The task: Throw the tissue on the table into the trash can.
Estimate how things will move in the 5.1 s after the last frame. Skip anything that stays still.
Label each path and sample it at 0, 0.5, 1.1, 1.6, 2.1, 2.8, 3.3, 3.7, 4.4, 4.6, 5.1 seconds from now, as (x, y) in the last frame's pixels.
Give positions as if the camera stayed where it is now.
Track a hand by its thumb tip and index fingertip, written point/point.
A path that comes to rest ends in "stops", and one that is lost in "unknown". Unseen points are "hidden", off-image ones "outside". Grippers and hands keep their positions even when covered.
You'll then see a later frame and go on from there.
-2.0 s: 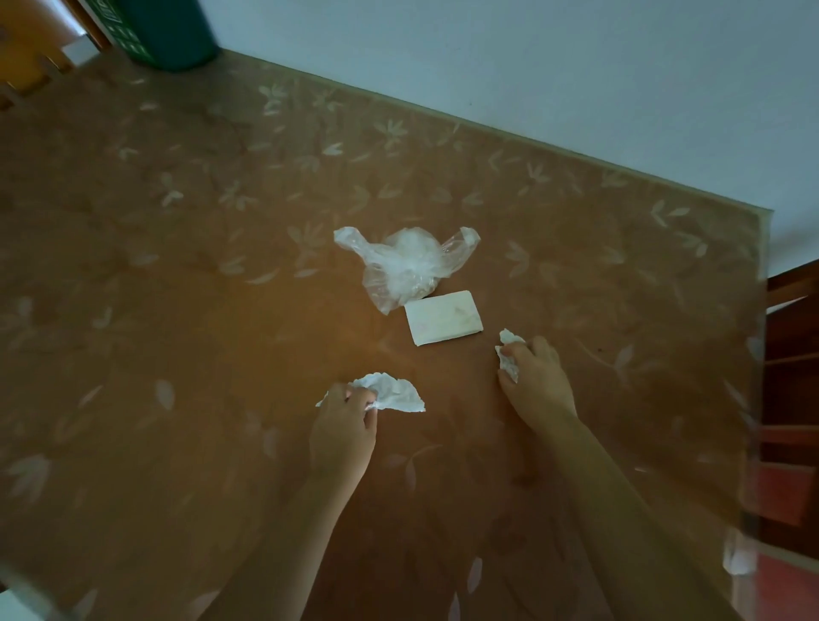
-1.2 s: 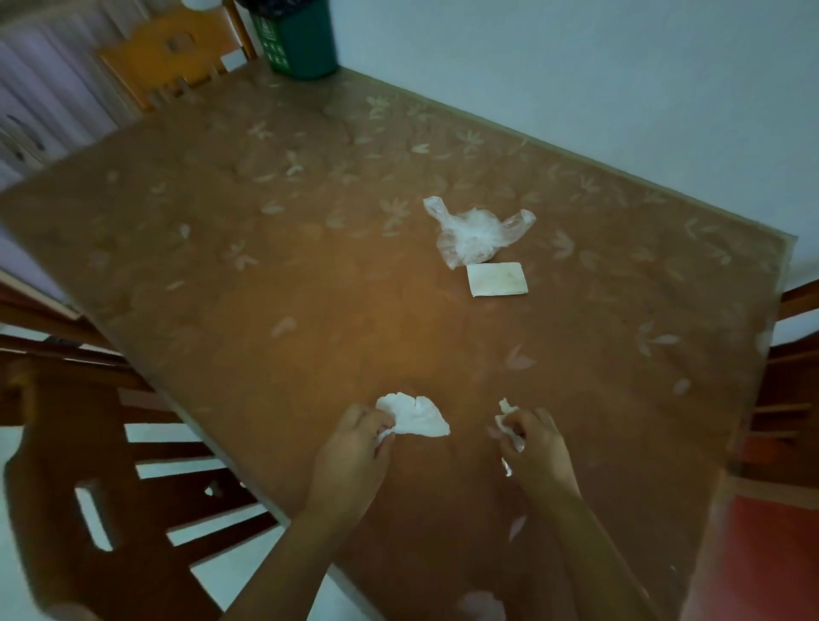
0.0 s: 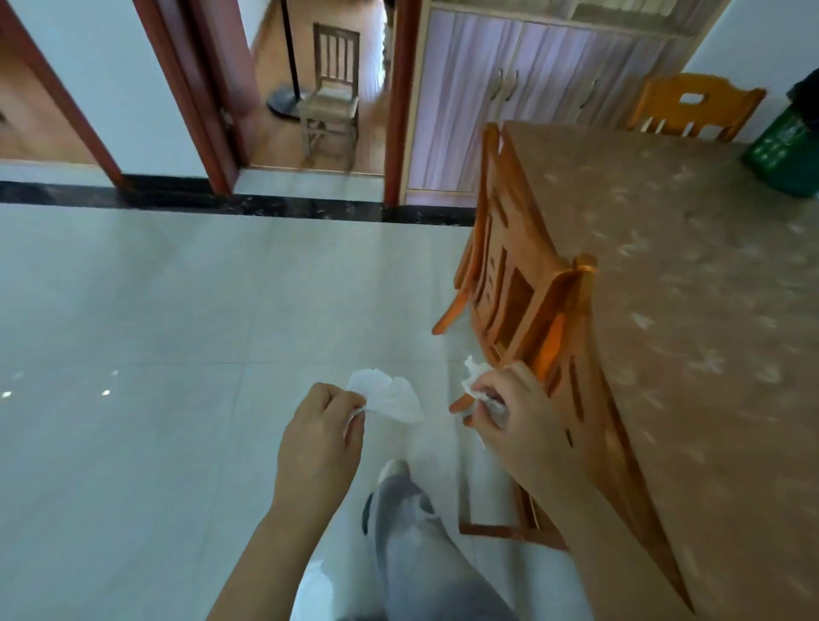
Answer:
larger crumpled white tissue: (383, 394) (380, 174) (361, 69) (424, 29) (508, 17) (616, 24) (710, 38) (783, 42) outside outside outside
small crumpled white tissue: (480, 383) (461, 178) (423, 74) (468, 43) (537, 37) (634, 41) (728, 62) (807, 68) outside hidden hidden
left hand: (357, 423)/(360, 412) (361, 183)/(363, 177) (348, 71)/(349, 67) (411, 29)/(413, 26) (496, 14)/(498, 13) (603, 25)/(606, 21) (696, 39)/(700, 35) (771, 41)/(772, 43) outside outside (769, 76)/(782, 78)
right hand: (476, 408)/(475, 394) (456, 172)/(456, 163) (417, 64)/(418, 57) (465, 34)/(465, 28) (533, 29)/(535, 23) (626, 35)/(632, 28) (719, 58)/(726, 51) (799, 63)/(806, 60) outside outside (748, 85)/(761, 86)

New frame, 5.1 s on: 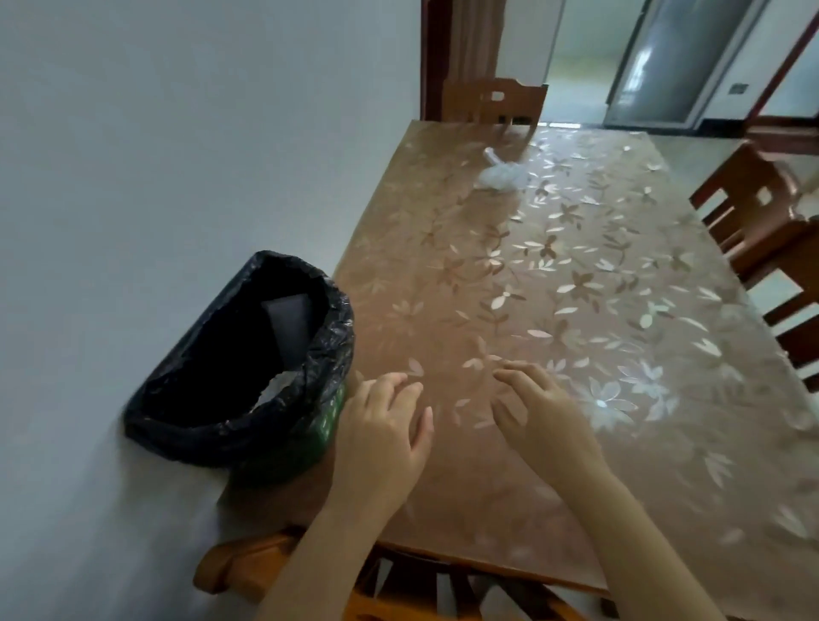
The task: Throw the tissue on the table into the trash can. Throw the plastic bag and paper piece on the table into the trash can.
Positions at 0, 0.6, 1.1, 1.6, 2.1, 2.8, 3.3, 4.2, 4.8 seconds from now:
left hand: (424, 412)/(417, 387) (785, 545)/(783, 515) outside outside outside outside outside (807, 100)/(793, 103) (692, 105)/(686, 102)
right hand: (497, 401)/(495, 372) outside outside outside outside outside outside (806, 94)/(796, 92) (683, 94)/(672, 96)

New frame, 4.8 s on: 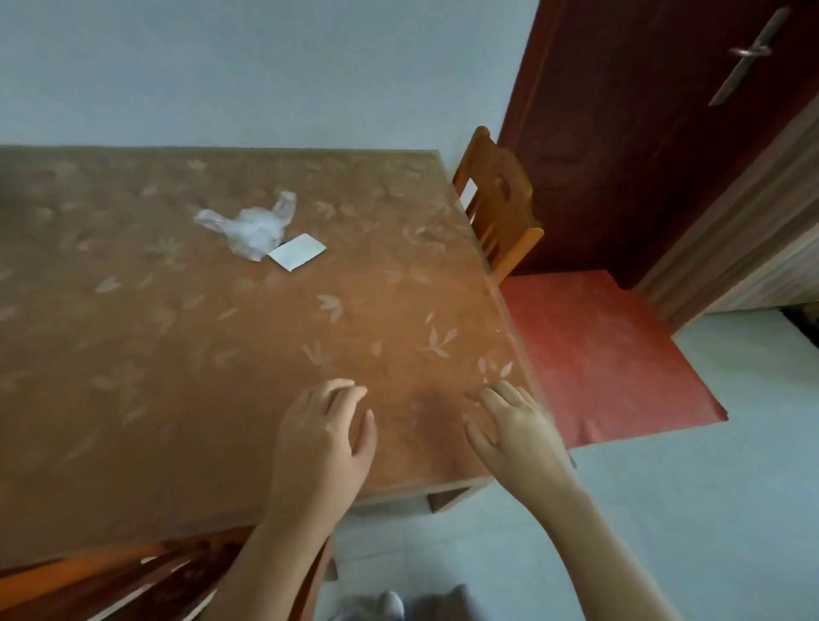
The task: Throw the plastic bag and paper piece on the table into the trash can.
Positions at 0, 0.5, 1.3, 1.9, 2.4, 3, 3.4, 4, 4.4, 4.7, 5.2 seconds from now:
clear plastic bag: (253, 230) (253, 230) (253, 230) (256, 228) (273, 245) (324, 303) (337, 341) (255, 438) outside hidden hidden
white rectangular paper piece: (297, 251) (297, 251) (297, 251) (294, 258) (337, 275) (402, 305) (410, 317) (358, 371) outside outside outside
left hand: (362, 420)/(357, 398) (311, 316)/(303, 305) (251, 227)/(243, 219) (261, 234)/(254, 231) (274, 247)/(268, 246) (324, 312)/(317, 309) (337, 347)/(330, 349) (258, 445)/(240, 448) outside unknown
right hand: (467, 414)/(468, 397) (394, 274)/(387, 263) (296, 245)/(294, 239) (302, 257)/(300, 253) (351, 274)/(348, 273) (415, 302)/(412, 301) (425, 312)/(421, 307) (382, 357)/(374, 352) outside outside outside

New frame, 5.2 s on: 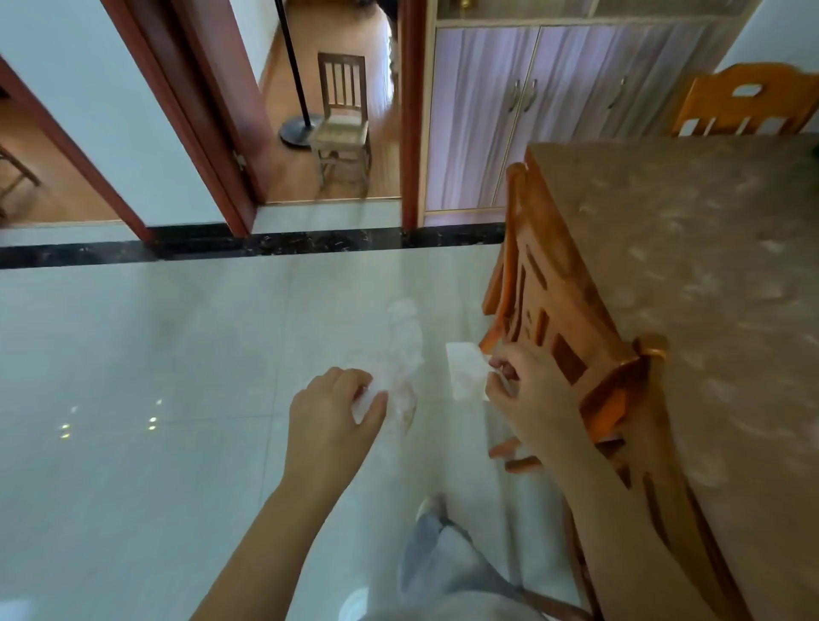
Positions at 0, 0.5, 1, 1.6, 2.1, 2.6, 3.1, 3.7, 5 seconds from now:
clear plastic bag: (388, 369) (388, 210) (362, 83) (460, 22) (541, 6) (616, 6) outside outside outside
white rectangular paper piece: (470, 371) (465, 219) (406, 89) (502, 35) (573, 30) (640, 19) (761, 21) outside outside
left hand: (379, 395)/(369, 388) (381, 223)/(374, 220) (358, 100)/(354, 98) (454, 29)/(451, 33) (537, 13)/(533, 17) (610, 14)/(611, 10) (727, 2)/(726, 0) outside outside
right hand: (486, 374)/(490, 365) (475, 222)/(480, 217) (417, 90)/(419, 90) (511, 45)/(512, 40) (579, 41)/(582, 37) (642, 33)/(645, 28) (762, 38)/(765, 31) outside outside

